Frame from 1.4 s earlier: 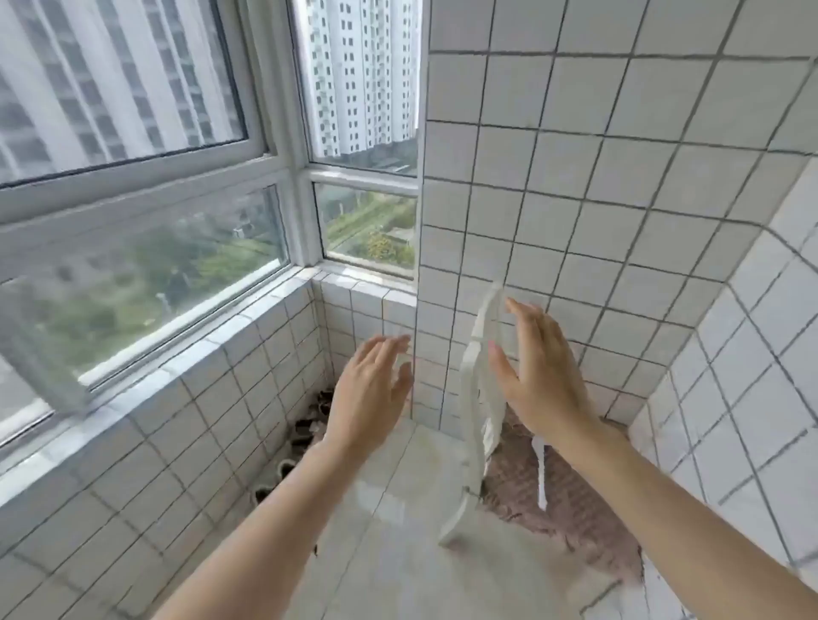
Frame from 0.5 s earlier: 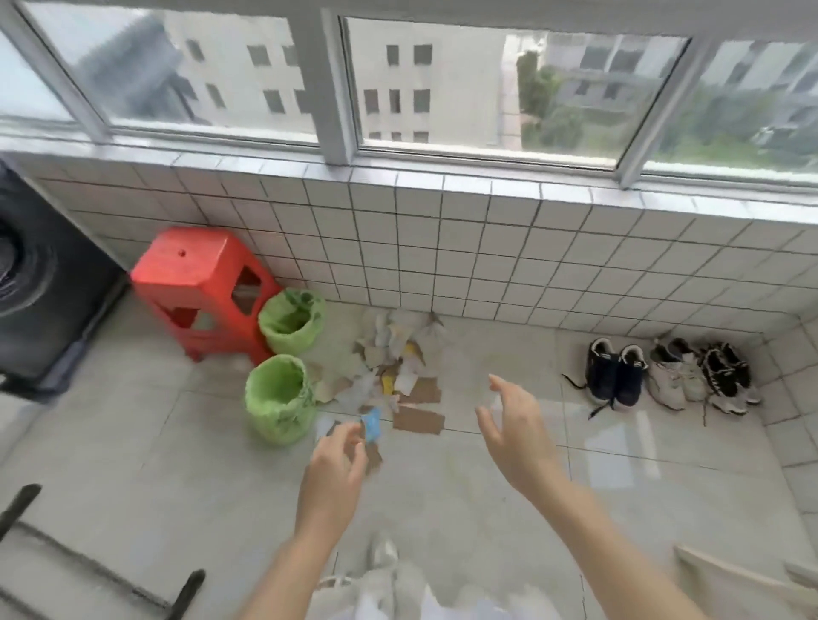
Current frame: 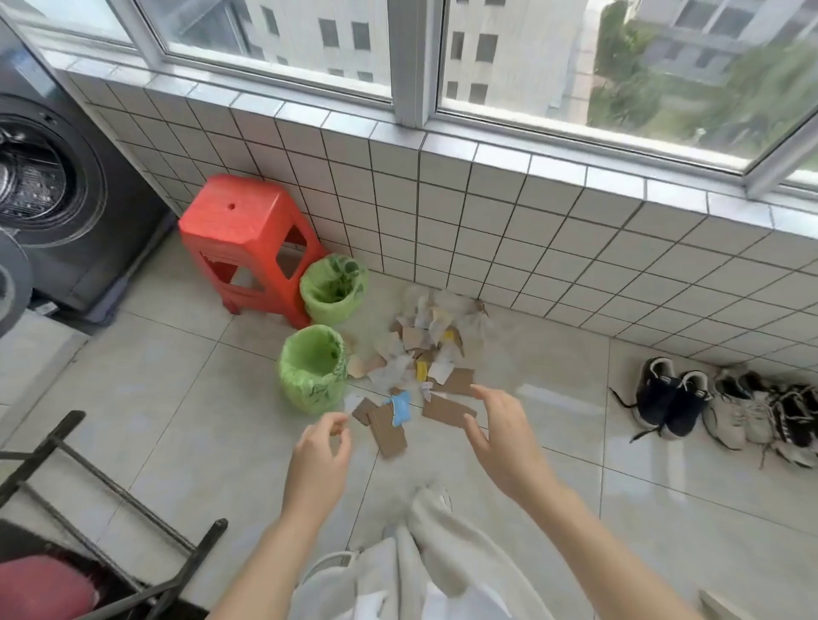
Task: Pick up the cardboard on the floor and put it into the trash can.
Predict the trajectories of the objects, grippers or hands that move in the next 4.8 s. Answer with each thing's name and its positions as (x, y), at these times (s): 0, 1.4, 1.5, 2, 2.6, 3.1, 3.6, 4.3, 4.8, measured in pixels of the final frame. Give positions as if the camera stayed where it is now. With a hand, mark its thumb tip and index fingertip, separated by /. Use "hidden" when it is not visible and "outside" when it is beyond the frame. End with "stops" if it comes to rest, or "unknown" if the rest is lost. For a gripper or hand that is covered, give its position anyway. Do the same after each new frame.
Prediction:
left hand: (345, 433)/(351, 422) (354, 392)/(360, 390) (352, 390)/(358, 387) (341, 380)/(345, 376) (369, 422)/(375, 400) (367, 418)/(377, 401) (363, 411)/(362, 406) (354, 410)/(347, 407) (354, 416)/(350, 412)
right hand: (467, 413)/(472, 385) (400, 390)/(401, 384) (397, 391)/(398, 386) (397, 397)/(399, 390) (404, 434)/(403, 425) (395, 416)/(401, 396) (406, 430)/(419, 417) (408, 413)/(414, 410) (396, 438)/(405, 428)

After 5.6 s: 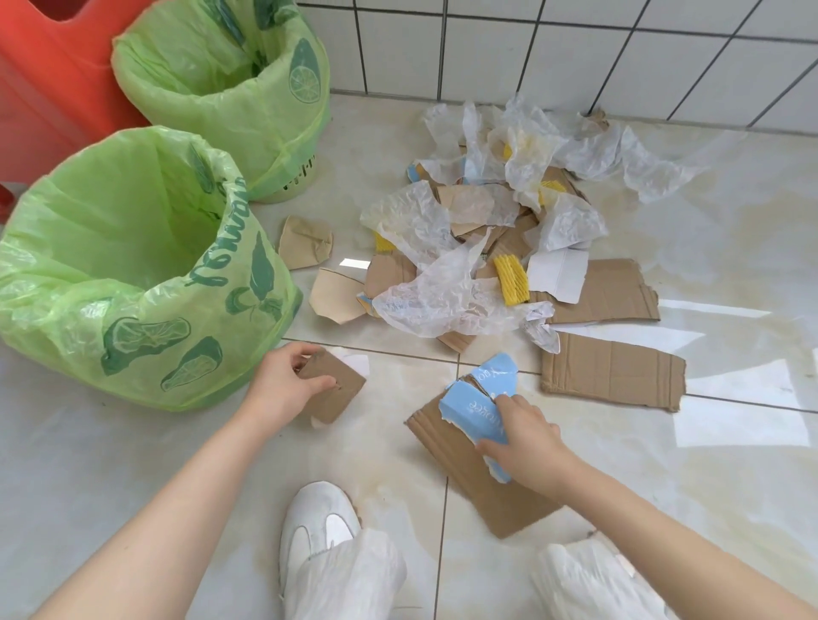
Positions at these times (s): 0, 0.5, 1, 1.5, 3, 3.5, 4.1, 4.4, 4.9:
small brown and beige cardboard scraps: (331, 384) (338, 306) (330, 331) (297, 347) outside (105, 212) (185, 239) stops
large cardboard piece with blue scraps: (482, 451) (483, 424) (484, 420) (486, 425) (221, 199) (146, 183) (205, 209) stops
left hand: (334, 383)/(324, 350) (340, 297)/(323, 285) (332, 325)/(327, 322) (300, 357)/(290, 359) outside (80, 204)/(38, 186) (134, 172)/(136, 159) (322, 211)/(329, 202) (329, 280)/(325, 250)
right hand: (479, 438)/(492, 421) (497, 386)/(474, 366) (526, 422)/(503, 403) (522, 441)/(501, 404) (224, 150)/(215, 139) (139, 183)/(165, 175) (215, 153)/(199, 147) (388, 206)/(377, 202) (382, 303)/(389, 287)

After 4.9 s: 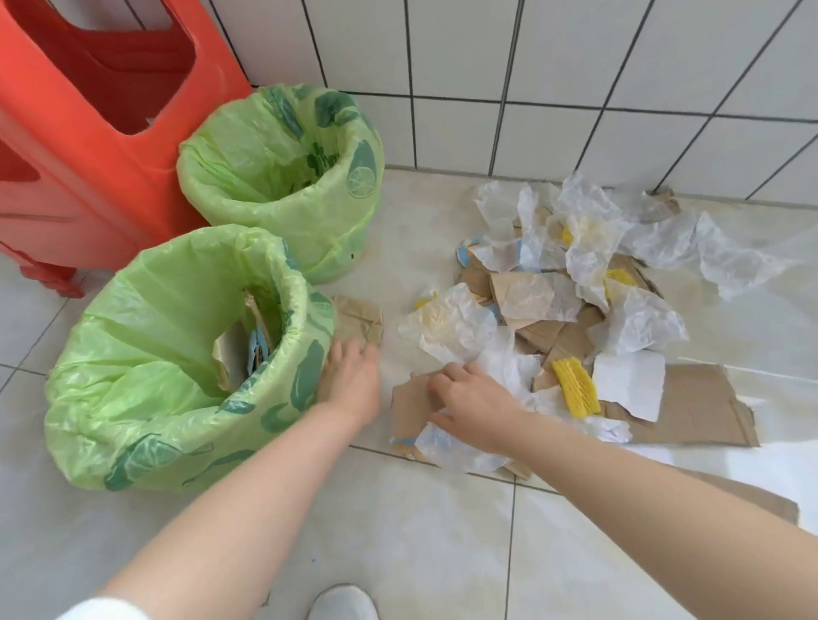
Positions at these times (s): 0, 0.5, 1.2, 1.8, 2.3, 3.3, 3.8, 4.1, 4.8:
tan and blue printed cardboard scraps: (357, 322) (344, 306) (393, 392) (457, 396) (484, 447) (456, 466) (418, 461) (414, 461) (415, 443)
bunch of brown cardboard pieces: (748, 499) (748, 499) (748, 499) (750, 523) (728, 536) (648, 552) (746, 534) (763, 465) (624, 425)
left hand: (373, 379)/(370, 344) (366, 332)/(385, 287) (395, 409)/(398, 373) (450, 375)/(447, 371) (472, 429)/(462, 424) (451, 463)/(436, 400) (407, 451)/(403, 441) (398, 456)/(391, 437) (406, 441)/(404, 427)
right hand: (430, 413)/(437, 389) (469, 409)/(442, 367) (520, 374)/(535, 370) (669, 455)/(668, 441) (695, 543)/(692, 493) (635, 555)/(633, 518) (695, 511)/(694, 496) (714, 434)/(709, 422) (594, 399)/(585, 394)

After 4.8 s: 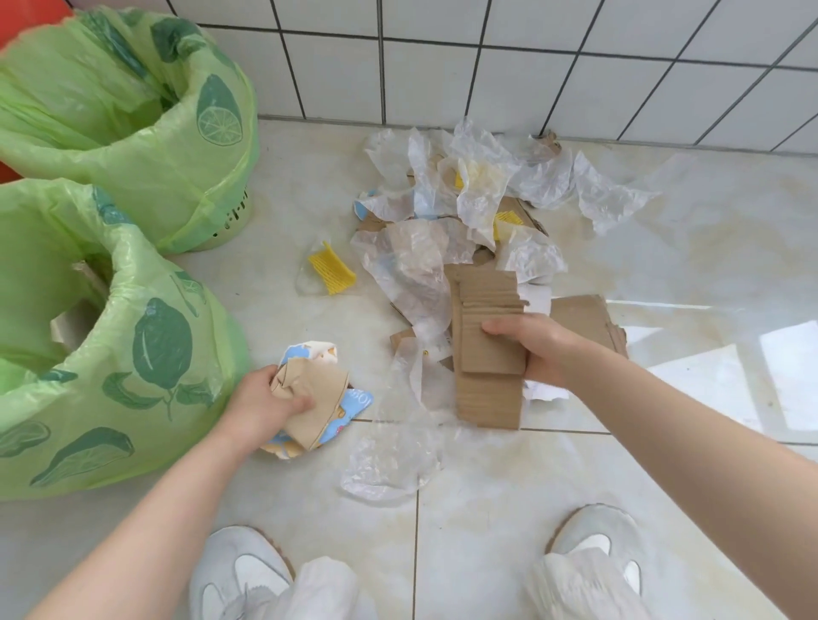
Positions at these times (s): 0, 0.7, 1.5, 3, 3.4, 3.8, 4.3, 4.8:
tan and blue printed cardboard scraps: (313, 399) (313, 381) (316, 383) outside (2, 295) (19, 325) stops
bunch of brown cardboard pieces: (487, 345) (475, 368) (434, 380) outside (63, 284) stops
cardboard scraps with a shipping label: hidden hidden hidden (185, 447) (185, 447) (185, 447) (353, 402) (348, 399)
left hand: (309, 400)/(305, 386) (309, 379)/(301, 366) (305, 385)/(299, 371) outside outside (88, 278)/(104, 257) (311, 424)/(316, 391) (322, 423)/(317, 390)
right hand: (482, 333)/(477, 330) (463, 368)/(466, 336) (452, 376)/(438, 362) outside (11, 289)/(60, 255) (243, 268)/(234, 256) (450, 390)/(442, 375) (463, 461)/(459, 446)

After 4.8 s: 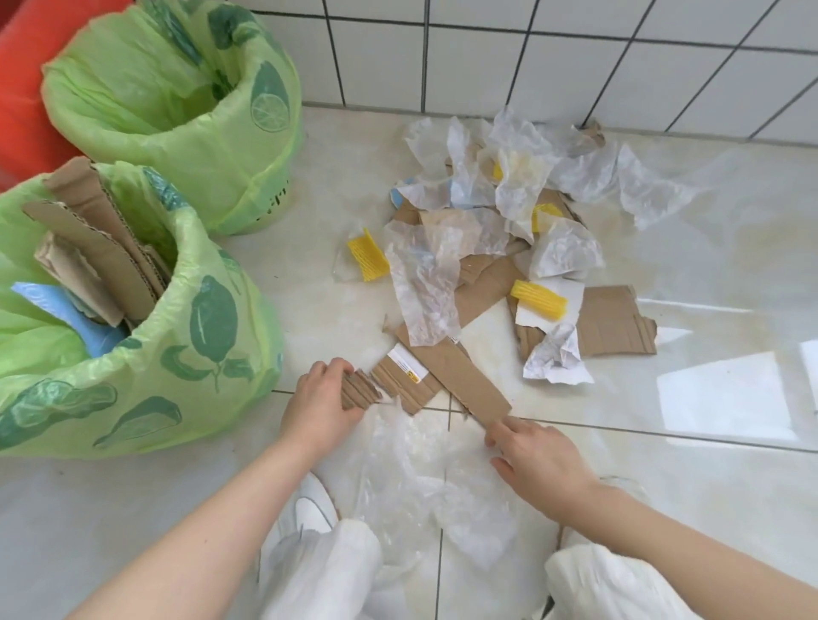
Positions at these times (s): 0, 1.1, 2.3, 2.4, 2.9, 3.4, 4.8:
cardboard scraps with a shipping label: (383, 384) (426, 374) (449, 374) (467, 372) (480, 351) (464, 336) (246, 216)
long cardboard strip with white scrap: (463, 377) (485, 382) (600, 286) (606, 281) (545, 351) (589, 329) (441, 221)
left hand: (356, 405)/(352, 373) (420, 364)/(409, 355) (428, 399)/(430, 380) (441, 388)/(447, 376) (465, 353)/(459, 324) (449, 347)/(442, 338) (266, 243)/(258, 237)
right hand: (493, 451)/(489, 436) (511, 428)/(515, 369) (622, 316)/(619, 305) (630, 311)/(627, 302) (563, 374)/(557, 374) (581, 314)/(586, 325) (449, 205)/(438, 195)

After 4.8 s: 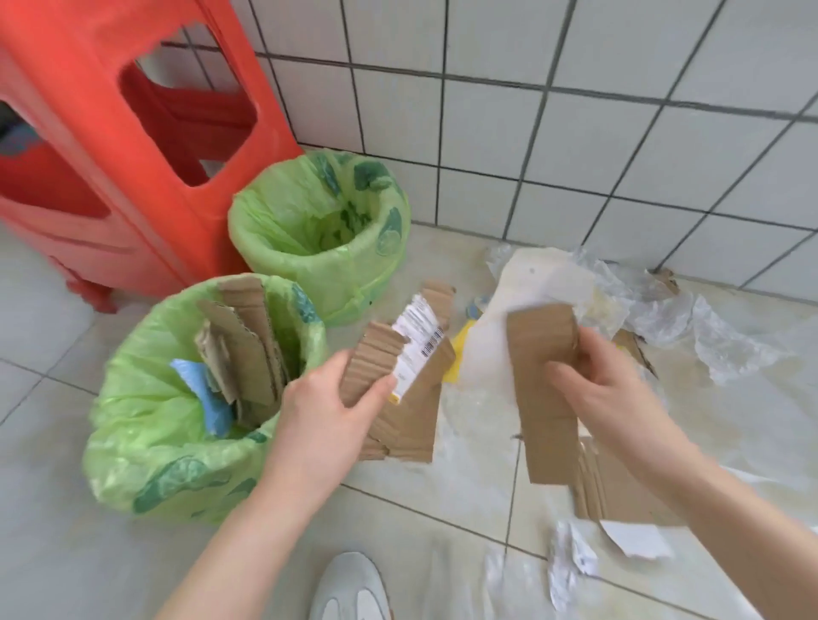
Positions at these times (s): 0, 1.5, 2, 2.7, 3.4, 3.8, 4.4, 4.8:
cardboard scraps with a shipping label: (403, 377) (382, 404) (410, 441) (244, 337) (222, 375) (235, 379) stops
long cardboard strip with white scrap: (543, 384) (505, 388) (484, 422) (393, 353) (254, 345) (261, 351) stops
left hand: (390, 375)/(382, 366) (361, 396)/(359, 397) (401, 426)/(396, 432) (210, 330)/(183, 317) (225, 398)/(199, 383) (238, 393)/(227, 367) (408, 392)/(416, 379) (492, 432)/(501, 424)
right hand: (548, 365)/(538, 354) (511, 370)/(500, 347) (468, 390)/(452, 389) (391, 300)/(376, 295) (235, 337)/(252, 336) (259, 335)/(263, 330) (497, 403)/(486, 396) (575, 433)/(564, 420)

